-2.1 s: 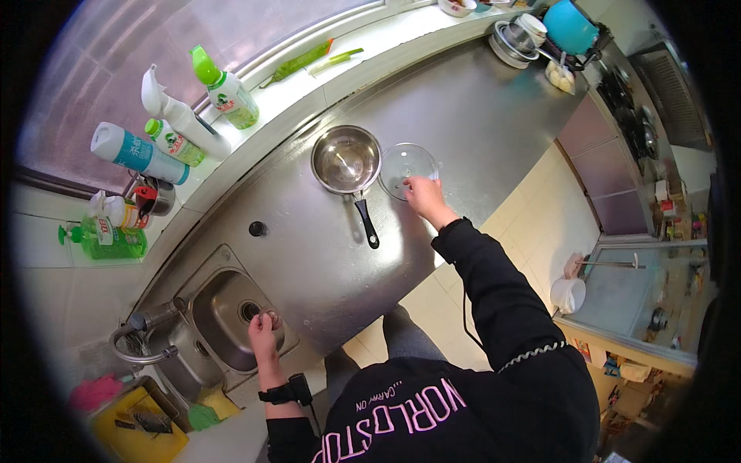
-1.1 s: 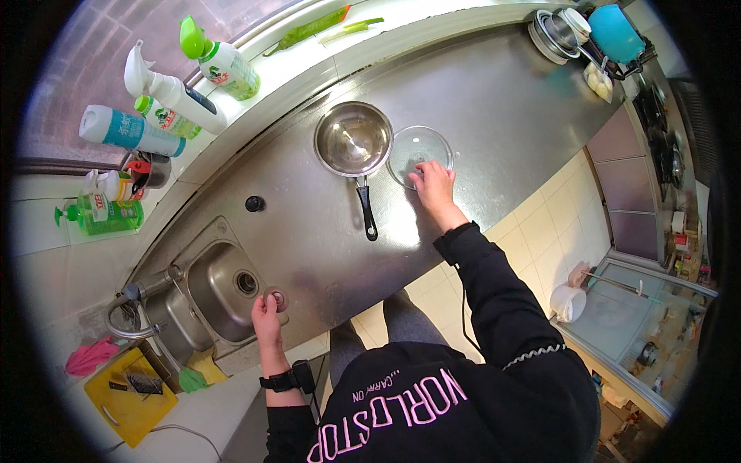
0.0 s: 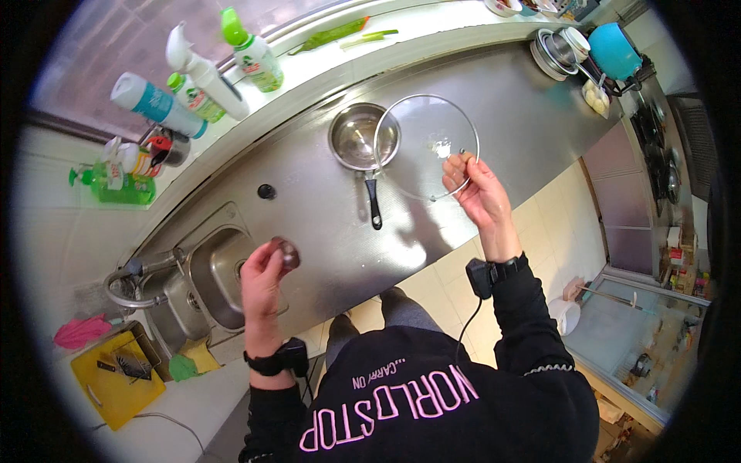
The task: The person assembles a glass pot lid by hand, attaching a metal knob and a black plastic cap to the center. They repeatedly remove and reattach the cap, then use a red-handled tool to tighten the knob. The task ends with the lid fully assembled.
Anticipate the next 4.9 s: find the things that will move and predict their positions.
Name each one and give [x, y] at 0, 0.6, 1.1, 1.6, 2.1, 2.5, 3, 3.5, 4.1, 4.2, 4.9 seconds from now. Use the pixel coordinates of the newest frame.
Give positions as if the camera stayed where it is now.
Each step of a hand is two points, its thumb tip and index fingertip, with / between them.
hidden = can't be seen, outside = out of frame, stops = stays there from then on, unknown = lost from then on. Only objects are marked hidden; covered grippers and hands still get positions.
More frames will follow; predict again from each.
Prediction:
glass pot lid: [426, 147] [290, 253] [278, 265] [296, 257] [320, 253] [315, 249] [302, 261] [288, 285] [279, 289] [279, 289] [274, 270]
round metal knob base disc: [285, 253] [236, 315] [242, 315] [280, 278] [308, 259] [308, 256] [290, 271] [264, 298] [249, 307] [248, 303] [247, 281]
left hand: [277, 251]/[281, 243] [266, 286]/[266, 285] [273, 286]/[260, 278] [279, 260]/[266, 258] [298, 254]/[286, 264] [301, 253]/[284, 263] [291, 261]/[274, 274] [272, 273]/[257, 288] [267, 272]/[253, 287] [265, 271]/[253, 285] [262, 254]/[253, 260]
right hand: [474, 158]/[463, 155] [340, 241]/[325, 243] [320, 257]/[308, 257] [339, 252]/[324, 250] [415, 209]/[413, 209] [432, 197]/[438, 194] [393, 215]/[391, 208] [305, 230]/[296, 231] [280, 298]/[267, 276] [279, 296]/[268, 272] [278, 271]/[277, 255]

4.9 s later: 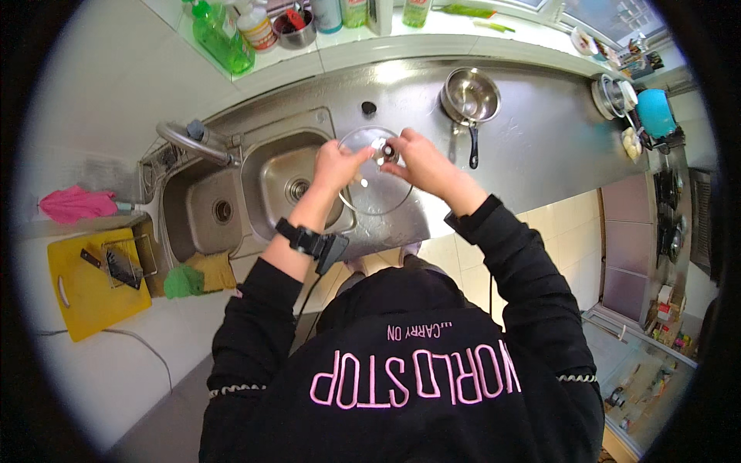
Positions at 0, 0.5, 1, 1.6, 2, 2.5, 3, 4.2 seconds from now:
glass pot lid: [374, 171] [379, 177] [360, 191] [294, 212] [283, 227] [289, 214] [337, 167] [368, 85]
round metal knob base disc: [386, 152] [393, 139] [429, 169] stops
left hand: [372, 151]/[352, 156] [379, 155]/[358, 164] [350, 178]/[333, 188] [276, 204]/[269, 219] [266, 220]/[260, 232] [273, 209]/[267, 220] [335, 176]/[313, 181] [380, 99]/[314, 111]
right hand: [386, 170]/[391, 153] [404, 163]/[403, 146] [434, 176]/[435, 184] [434, 200]/[438, 204] [344, 247]/[344, 239] [351, 231]/[353, 229] [352, 179]/[356, 179] [465, 108]/[454, 109]

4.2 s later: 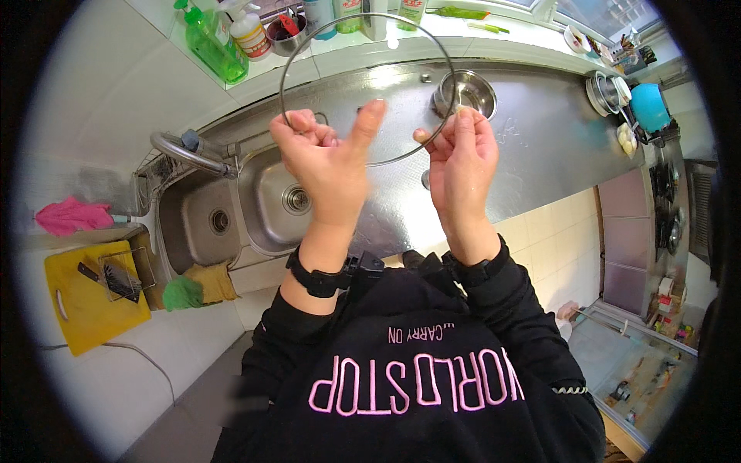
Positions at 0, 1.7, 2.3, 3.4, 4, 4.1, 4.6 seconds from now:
glass pot lid: [367, 90] [334, 182] [338, 157] [333, 137] [330, 136] stops
left hand: [380, 106]/[313, 118] [295, 155]/[316, 140] [340, 159]/[280, 129] [319, 143]/[267, 105] [325, 154]/[253, 103] [326, 156]/[253, 103] [320, 161]/[258, 106]
right hand: [466, 112]/[454, 114] [373, 204]/[382, 201] [373, 166]/[364, 159] [383, 151]/[364, 143] [383, 160]/[364, 148] stops

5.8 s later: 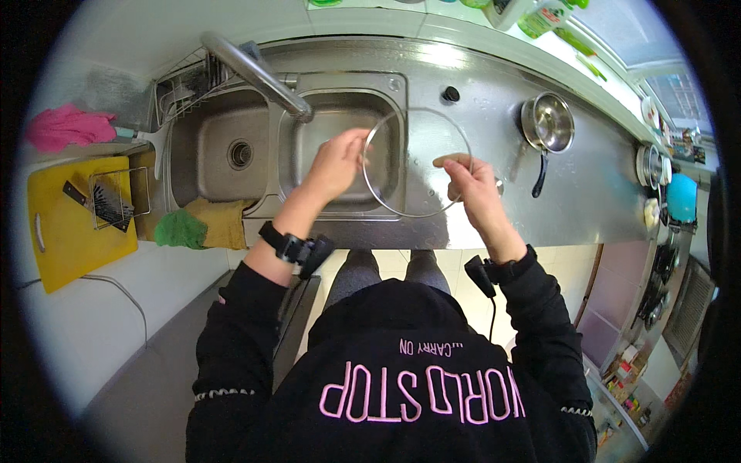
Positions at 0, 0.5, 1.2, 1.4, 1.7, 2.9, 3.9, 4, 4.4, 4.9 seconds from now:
glass pot lid: [417, 162] [349, 134] [342, 128] [331, 141] [336, 140] [378, 141] [431, 167] [474, 171] [503, 176] [504, 177]
round metal knob base disc: [499, 185] [499, 185] [499, 185] [499, 185] [499, 185] [499, 185] [485, 176] [479, 173] [498, 170] [505, 177]
left hand: [357, 141]/[365, 129] [299, 104]/[304, 97] [325, 121]/[307, 133] [313, 123]/[333, 128] [319, 152]/[321, 132] [335, 147]/[353, 144] [392, 159]/[399, 162] [433, 165]/[437, 175] [469, 164]/[473, 170] [475, 169]/[480, 169]
right hand: [445, 161]/[434, 162] [373, 139]/[362, 143] [354, 139]/[351, 133] [360, 153]/[348, 130] [367, 167]/[352, 122] [401, 143]/[393, 159] [491, 197]/[486, 179] [489, 194]/[484, 173] [503, 193]/[508, 165] [546, 178]/[499, 175]

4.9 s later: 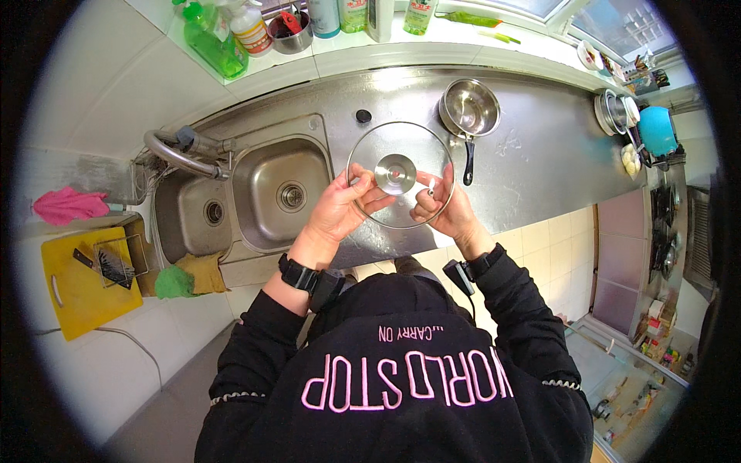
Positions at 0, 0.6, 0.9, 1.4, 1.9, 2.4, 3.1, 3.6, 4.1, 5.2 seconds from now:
glass pot lid: [399, 175] [317, 194] [309, 201] [319, 207] [318, 185] [340, 163] [353, 165] [368, 169] [367, 169] [368, 184]
round metal knob base disc: [395, 175] [317, 195] [307, 202] [317, 205] [320, 184] [345, 169] [355, 168] [358, 182] [280, 177] [303, 194]
left hand: [364, 177]/[366, 176] [294, 203]/[294, 205] [286, 215]/[289, 215] [299, 218]/[298, 218] [300, 199]/[298, 199] [333, 182]/[334, 184] [329, 179]/[330, 182] [302, 168]/[350, 155] [313, 168]/[288, 154] [345, 181]/[319, 171]
right hand: [451, 161]/[402, 174] [409, 179]/[409, 176] [378, 130]/[379, 117] [406, 208]/[411, 201] [404, 193]/[412, 193] [370, 173]/[364, 167] [396, 151]/[417, 128] [419, 151]/[404, 174] [416, 160]/[399, 181] [414, 179]/[407, 202]

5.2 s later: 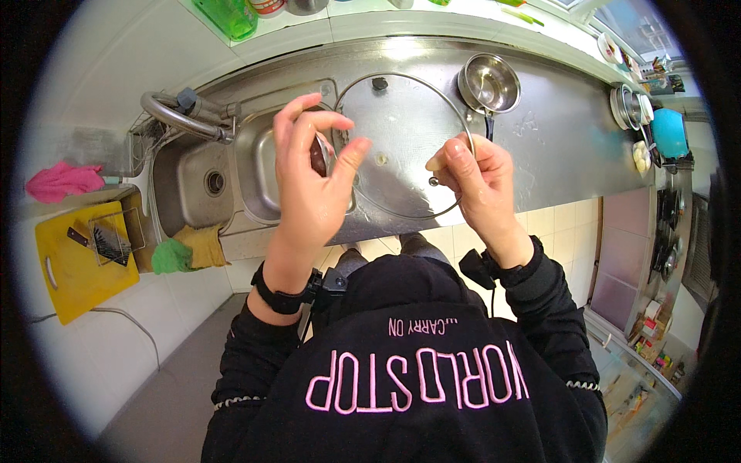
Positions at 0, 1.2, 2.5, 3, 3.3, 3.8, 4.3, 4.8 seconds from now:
glass pot lid: [396, 147] [411, 145] [398, 160] [395, 163] [391, 165] [329, 177] [303, 182] [300, 169]
round metal knob base disc: [322, 154] [295, 155] [390, 158] [397, 171] [394, 166] [328, 174] [304, 180] [302, 165]
left hand: [368, 142]/[340, 130] [286, 137]/[300, 130] [351, 143]/[391, 147] [314, 171]/[396, 158] [351, 185]/[388, 156] [303, 193]/[321, 170] [294, 205]/[304, 177] [294, 188]/[302, 160]
right hand: [449, 144]/[437, 171] [470, 134]/[449, 159] [473, 145]/[460, 173] [470, 144]/[455, 176] [456, 142]/[440, 172] [431, 122]/[421, 120] [388, 96]/[390, 77] [386, 90]/[386, 76]

